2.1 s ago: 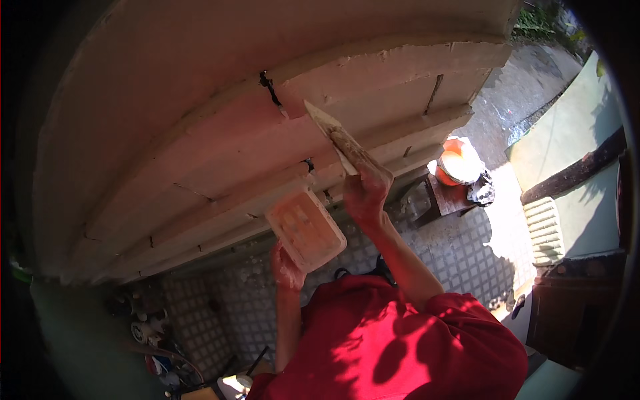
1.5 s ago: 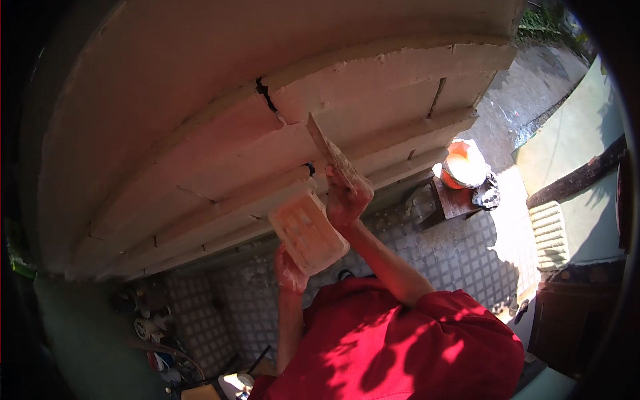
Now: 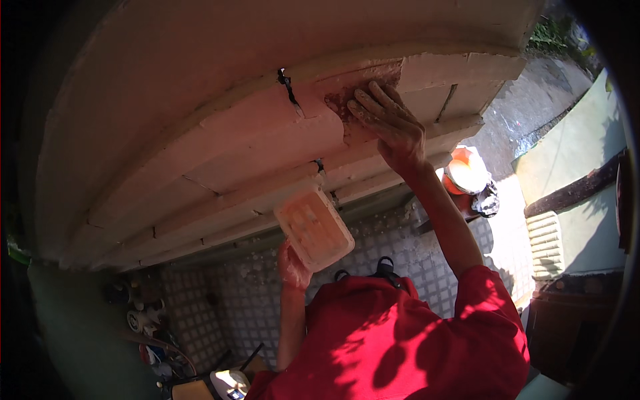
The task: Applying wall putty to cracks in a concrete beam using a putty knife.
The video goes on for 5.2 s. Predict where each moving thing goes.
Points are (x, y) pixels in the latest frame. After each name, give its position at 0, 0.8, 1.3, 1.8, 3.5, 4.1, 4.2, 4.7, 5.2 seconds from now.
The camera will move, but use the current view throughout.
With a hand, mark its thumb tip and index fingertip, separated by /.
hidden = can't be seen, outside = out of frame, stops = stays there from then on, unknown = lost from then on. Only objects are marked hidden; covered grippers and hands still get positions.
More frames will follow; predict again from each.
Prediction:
wide putty knife: (358, 96) (436, 88) (417, 84) (380, 78) (328, 224) (322, 230) (322, 232) (318, 238) (331, 239)
rectangular plastic putty tub: (314, 228) (312, 229) (314, 227) (319, 221) (317, 238) (314, 243) (315, 243) (321, 248) (328, 246)
left hand: (285, 239)/(295, 224) (284, 243)/(293, 227) (284, 241)/(294, 224) (289, 235)/(298, 219) (293, 240)/(298, 219) (295, 250)/(292, 225) (295, 250)/(292, 225) (301, 252)/(300, 231) (310, 252)/(308, 232)
right hand: (380, 118)/(354, 103) (438, 119)/(441, 97) (409, 119)/(412, 92) (383, 127)/(378, 95) (348, 227)/(346, 204) (339, 230)/(336, 204) (340, 230)/(335, 205) (337, 238)/(326, 215) (343, 238)/(347, 215)

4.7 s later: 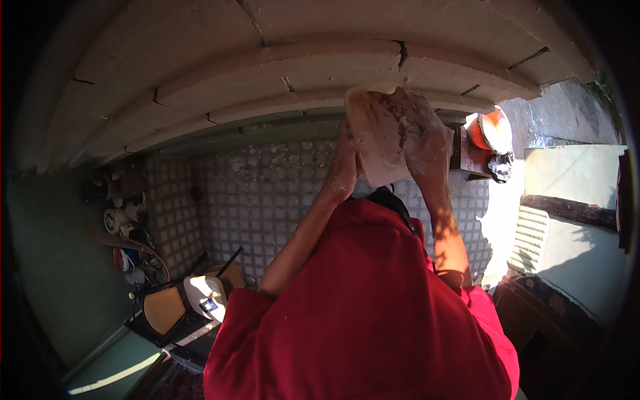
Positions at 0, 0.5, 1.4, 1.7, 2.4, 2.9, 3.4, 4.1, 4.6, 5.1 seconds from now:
wide putty knife: (391, 120) (394, 129) (454, 57) (448, 49) (494, 15) (495, 14) (525, 39) (517, 20) (458, 8) (447, 3)
rectangular plastic putty tub: (377, 137) (387, 137) (405, 101) (393, 89) (386, 99) (368, 106) (360, 107) (352, 110) (347, 113) (329, 113)
left hand: (356, 133)/(352, 113) (368, 136)/(362, 116) (378, 102)/(377, 86) (362, 89)/(365, 75) (353, 97)/(361, 87) (339, 108)/(345, 97) (330, 112)/(338, 101) (321, 115)/(330, 103) (315, 116)/(324, 103) (295, 118)/(309, 105)
right hand: (414, 126)/(409, 96) (411, 131)/(417, 110) (469, 79)/(482, 60) (466, 71)/(478, 51) (495, 41)/(488, 21) (488, 37)/(483, 20) (517, 63)/(521, 50) (500, 41)/(511, 30) (466, 45)/(474, 25) (448, 34)/(458, 17)

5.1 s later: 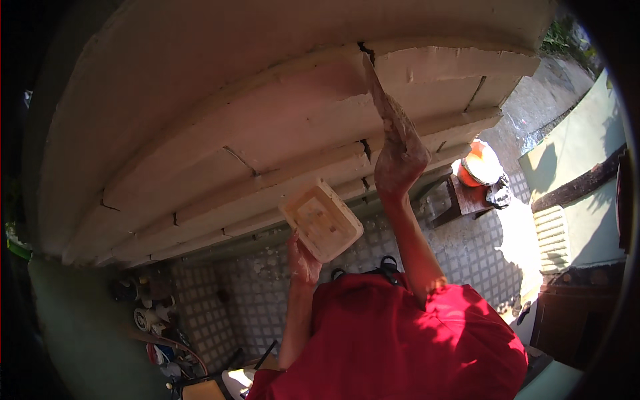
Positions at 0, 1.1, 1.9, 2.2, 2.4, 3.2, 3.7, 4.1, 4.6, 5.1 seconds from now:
wide putty knife: (380, 98) (345, 117) (374, 103) (346, 93) (270, 115) (325, 121) (344, 133) (330, 127) (336, 121) (355, 96)
rectangular plastic putty tub: (321, 220) hidden (307, 233) (305, 237) (293, 234) (277, 236) (285, 236) (284, 236) (287, 234) (281, 237)
right hand: (389, 128)/(392, 108) (352, 143)/(339, 136) (387, 137)/(386, 116) (345, 134)/(342, 109) (292, 153)/(274, 125) (342, 146)/(318, 129) (353, 153)/(339, 146) (346, 146)/(330, 141) (354, 140)/(333, 135) (353, 133)/(348, 109)

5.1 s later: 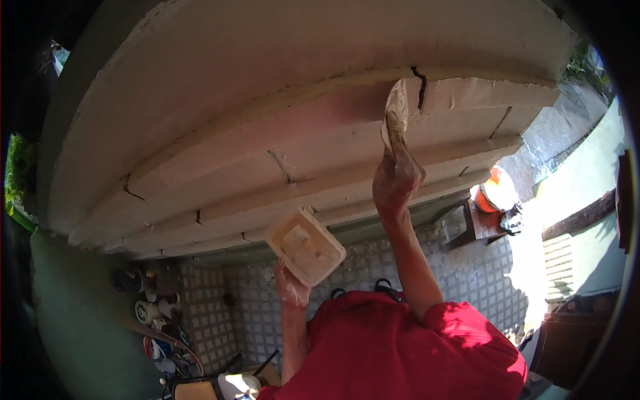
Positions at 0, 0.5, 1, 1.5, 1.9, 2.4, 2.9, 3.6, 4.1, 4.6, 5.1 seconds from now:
wide putty knife: (395, 117) (412, 109) (411, 107) (406, 106) (394, 110) (336, 151) (348, 147) (390, 133) (290, 152) (369, 111) (318, 124)
rectangular plastic putty tub: (306, 247) (300, 248) (296, 246) (296, 248) (303, 250) (306, 253) (301, 258) (288, 260) (282, 258) (276, 258) (276, 264)
left hand: (280, 260)/(288, 244) (274, 259)/(284, 242) (271, 256)/(281, 238) (270, 257)/(281, 241) (276, 259)/(288, 243) (279, 262)/(290, 247) (276, 268)/(285, 253) (264, 271)/(273, 253) (258, 270)/(267, 252) (252, 269)/(262, 252) (252, 274)/(262, 256)
right hand: (390, 151)/(388, 129) (406, 141)/(408, 117) (406, 139)/(408, 120) (405, 134)/(407, 115) (395, 146)/(394, 126) (358, 174)/(336, 156) (363, 168)/(340, 156) (399, 170)/(384, 147) (315, 178)/(298, 154) (367, 143)/(367, 127) (327, 162)/(318, 142)

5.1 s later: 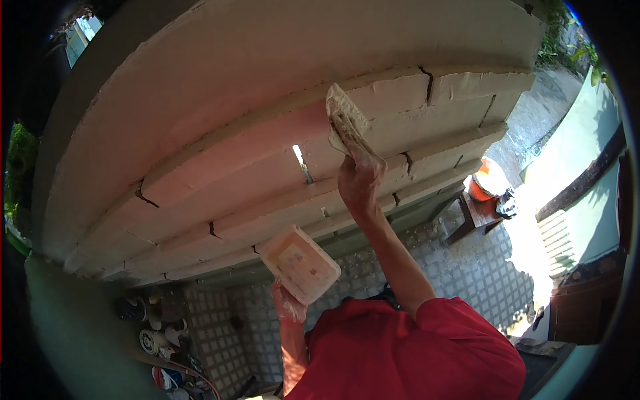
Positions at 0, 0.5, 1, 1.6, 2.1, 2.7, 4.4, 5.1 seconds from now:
wide putty knife: (344, 117) (326, 124) (335, 121) (319, 130) (316, 118) (288, 141) (317, 236) (317, 246)
rectangular plastic putty tub: (300, 265) (298, 275) (298, 277) (310, 281) (312, 285) (301, 270) (313, 252) (322, 257)
left hand: (277, 278)/(284, 260) (274, 289)/(282, 272) (274, 292)/(283, 278) (289, 300)/(296, 283) (292, 306)/(296, 287) (276, 285)/(284, 268) (300, 262)/(289, 238) (309, 264)/(298, 241)
right hand: (354, 151)/(346, 133) (339, 143)/(315, 136) (348, 143)/(324, 136) (330, 165)/(319, 137) (321, 159)/(313, 131) (306, 173)/(289, 150) (332, 228)/(319, 211) (328, 243)/(321, 224)

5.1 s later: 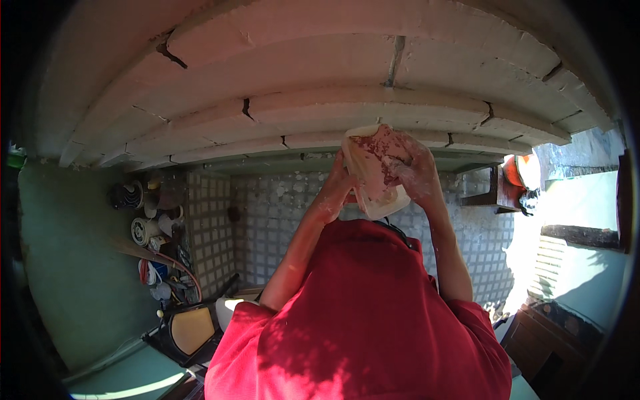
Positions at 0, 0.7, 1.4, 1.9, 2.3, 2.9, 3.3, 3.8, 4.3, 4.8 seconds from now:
wide putty knife: (377, 160) (428, 104) (393, 33) (308, 38) (278, 49) (237, 63) (266, 48) (298, 78) (463, 68) (388, 27)
rectangular plastic putty tub: (375, 174) (358, 171) (322, 185) (302, 191) (308, 199) (310, 197) (292, 200) (287, 205) (291, 201) (296, 205)
left hand: (360, 178)/(350, 147) (336, 180)/(337, 152) (302, 196)/(305, 168) (286, 196)/(290, 172) (293, 200)/(297, 174) (287, 207)/(292, 179) (271, 211)/(276, 185) (265, 215)/(271, 188) (265, 215)/(269, 191) (271, 222)/(276, 196)
right hand: (391, 161)/(389, 137) (435, 126)/(451, 101) (367, 61)/(380, 30) (297, 80)/(296, 34) (274, 97)/(268, 49) (255, 97)/(227, 79) (277, 71)/(253, 57) (316, 102)/(293, 86) (453, 94)/(471, 82) (372, 68)/(378, 36)

